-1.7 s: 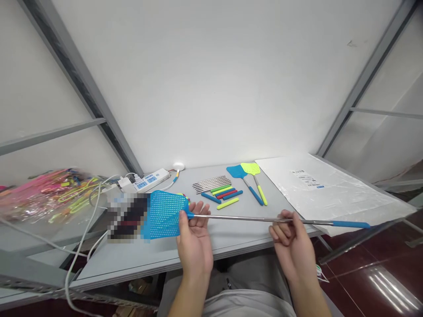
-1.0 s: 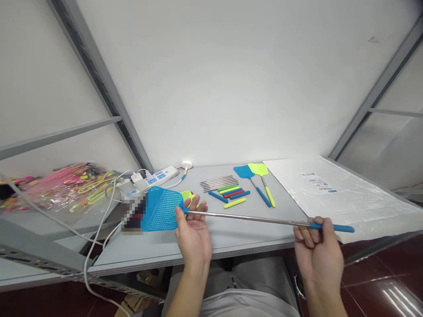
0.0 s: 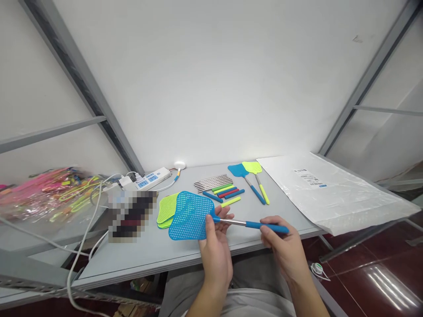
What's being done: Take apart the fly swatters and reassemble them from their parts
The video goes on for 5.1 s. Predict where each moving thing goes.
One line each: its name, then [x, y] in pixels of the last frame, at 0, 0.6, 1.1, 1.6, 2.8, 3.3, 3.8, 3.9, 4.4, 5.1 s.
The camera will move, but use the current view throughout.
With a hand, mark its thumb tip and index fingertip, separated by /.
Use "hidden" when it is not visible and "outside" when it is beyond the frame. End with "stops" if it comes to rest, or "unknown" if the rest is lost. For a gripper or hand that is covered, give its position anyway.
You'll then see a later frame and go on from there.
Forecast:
blue fly swatter: [226, 221] [257, 185] [272, 178] [276, 178] [257, 181] stops
lime green fly swatter: [258, 180] [258, 180] [258, 180] [257, 174] [234, 179] [246, 178] [252, 180] stops
left hand: [208, 215]/[217, 208] [245, 223]/[246, 210] [256, 209]/[259, 208] [263, 178]/[262, 182] [234, 181]/[232, 188] [246, 180]/[244, 186] [255, 179]/[252, 182] [255, 178]/[253, 182] [253, 184]/[253, 186] [223, 204]/[227, 206]
right hand: [261, 226]/[261, 223] [267, 211]/[265, 208] [277, 191]/[276, 192] [278, 191]/[278, 194] [260, 185]/[261, 187] [273, 188]/[272, 190] [275, 185]/[273, 189] [274, 185]/[273, 190] [263, 192]/[266, 193] [269, 202]/[270, 194]

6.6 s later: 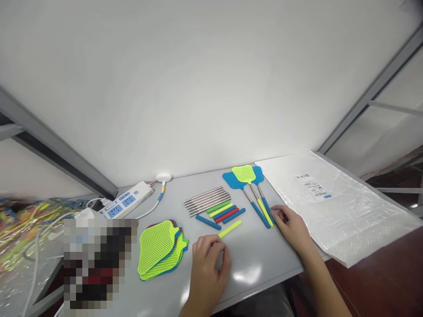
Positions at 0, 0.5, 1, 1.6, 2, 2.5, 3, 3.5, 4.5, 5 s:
lime green handle grip: [230, 229] [230, 229] [224, 238] [210, 269] [206, 265] [214, 262] [218, 257] [213, 246] [211, 257] [204, 255]
telescopic metal rod: hidden hidden hidden hidden hidden [201, 199] [202, 174] [253, 221] [227, 237] [206, 240]
left hand: [223, 251]/[227, 253] [219, 250]/[224, 254] [209, 265]/[213, 262] [210, 270]/[212, 262] [201, 263]/[201, 262] [213, 266]/[213, 266] [227, 269]/[219, 265] [204, 257]/[210, 257] [203, 261]/[211, 263] [208, 260]/[211, 249]
right hand: [273, 213]/[273, 211] [274, 216]/[275, 214] [230, 236]/[225, 233] [216, 266]/[213, 265] [218, 226]/[218, 228] [189, 204]/[187, 199] [200, 171]/[199, 164] [276, 195]/[273, 204] [236, 215]/[231, 236] [201, 233]/[205, 252]

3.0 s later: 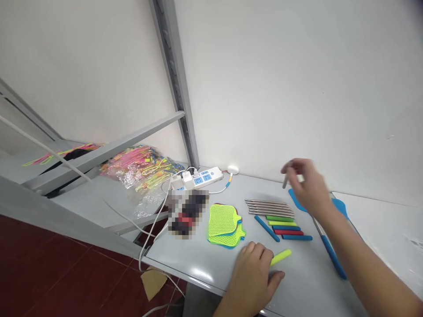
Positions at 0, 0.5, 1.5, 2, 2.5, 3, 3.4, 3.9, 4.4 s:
lime green handle grip: [278, 258] [274, 245] [274, 251] [270, 247] [266, 249] hidden hidden hidden [270, 253]
telescopic metal rod: [288, 175] [338, 248] [316, 243] [285, 234] [279, 237] [276, 238] [287, 244] stops
left hand: [281, 276]/[274, 267] [263, 250]/[266, 254] [265, 252]/[269, 259] [270, 254]/[274, 246] [270, 253]/[276, 250] [269, 256]/[277, 250] [272, 255]/[276, 260] [272, 254]/[277, 254] [271, 254]/[277, 254]
right hand: [287, 171]/[286, 165] [391, 236]/[381, 244] [333, 228]/[321, 245] [282, 225]/[281, 244] [276, 232]/[274, 247] [268, 233]/[267, 248] [284, 241]/[277, 252] [284, 239]/[280, 253] [279, 239]/[272, 236]

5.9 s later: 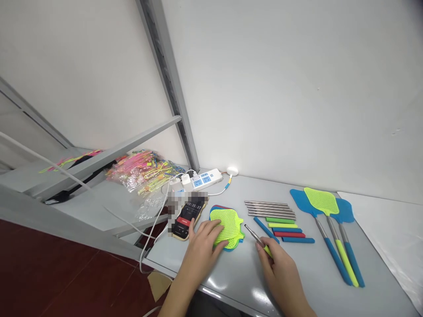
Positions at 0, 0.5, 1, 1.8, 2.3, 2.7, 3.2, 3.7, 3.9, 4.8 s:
lime green handle grip: [268, 252] [268, 252] [269, 254] hidden hidden hidden hidden hidden hidden outside
telescopic metal rod: [254, 236] [255, 237] [255, 239] [271, 312] outside outside outside outside outside outside
lime green mesh swatter head: [225, 225] [228, 228] [230, 225] [251, 245] [221, 290] outside outside outside outside outside
left hand: [224, 240]/[226, 230] [230, 248]/[230, 237] [224, 246]/[235, 240] [257, 252]/[266, 242] outside/[243, 274] outside outside outside outside outside
right hand: [259, 247]/[258, 245] [258, 249]/[257, 247] [258, 250]/[259, 240] [267, 276]/[256, 261] outside outside outside outside outside outside

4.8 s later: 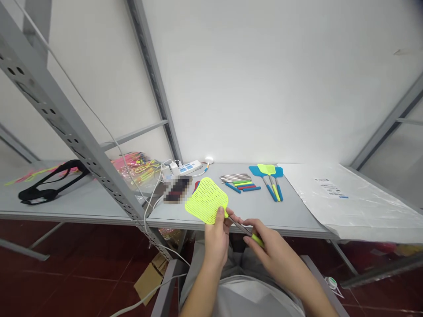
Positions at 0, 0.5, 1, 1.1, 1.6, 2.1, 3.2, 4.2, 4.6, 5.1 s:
lime green handle grip: [258, 241] [255, 234] [252, 243] [252, 242] [256, 223] [253, 238] hidden [303, 253] hidden hidden
telescopic metal rod: [242, 228] [235, 223] [236, 229] [236, 228] [239, 208] [233, 222] [247, 227] [233, 220] [214, 222] [175, 230]
lime green mesh swatter head: [207, 201] [200, 200] [199, 196] [201, 194] [211, 183] [200, 195] [220, 199] [176, 192] [141, 189] [30, 211]
left hand: [222, 208]/[230, 212] [215, 205]/[221, 207] [218, 209]/[230, 216] [217, 209]/[229, 217] [218, 210]/[226, 197] [212, 205]/[222, 204] [239, 219]/[246, 221] [233, 217]/[245, 222] [214, 221]/[224, 225] [113, 219]/[123, 224]
right hand: [248, 238]/[243, 227] [254, 236]/[247, 240] [253, 237]/[247, 253] [252, 236]/[247, 253] [253, 227]/[246, 216] [245, 236]/[236, 233] [245, 231]/[236, 223] [252, 232]/[248, 234] [246, 237]/[253, 251] [258, 246]/[267, 258]

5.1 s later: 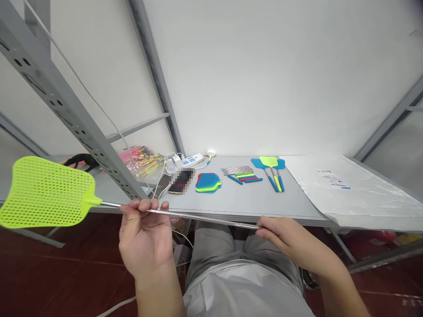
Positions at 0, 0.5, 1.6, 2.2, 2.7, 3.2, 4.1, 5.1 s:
lime green handle grip: hidden hidden [313, 222] hidden hidden [296, 199] [349, 201] outside
telescopic metal rod: [180, 215] [207, 208] [182, 204] [178, 208] [173, 206] [171, 203] [226, 197] [320, 201]
lime green mesh swatter head: [48, 193] [73, 198] [32, 179] hidden hidden [73, 196] [102, 192] [188, 203]
left hand: [122, 204]/[132, 209] [139, 202]/[153, 201] [182, 199]/[195, 204] [187, 204]/[203, 198] [185, 203]/[203, 208] [202, 196]/[214, 199] [192, 192]/[209, 196] [204, 197]/[219, 194]
right hand: [258, 230]/[267, 242] [291, 216]/[291, 220] [257, 218]/[265, 226] [265, 211]/[266, 211] [266, 209]/[266, 213] [304, 192]/[304, 195] [317, 188]/[313, 199] [299, 189]/[294, 201]

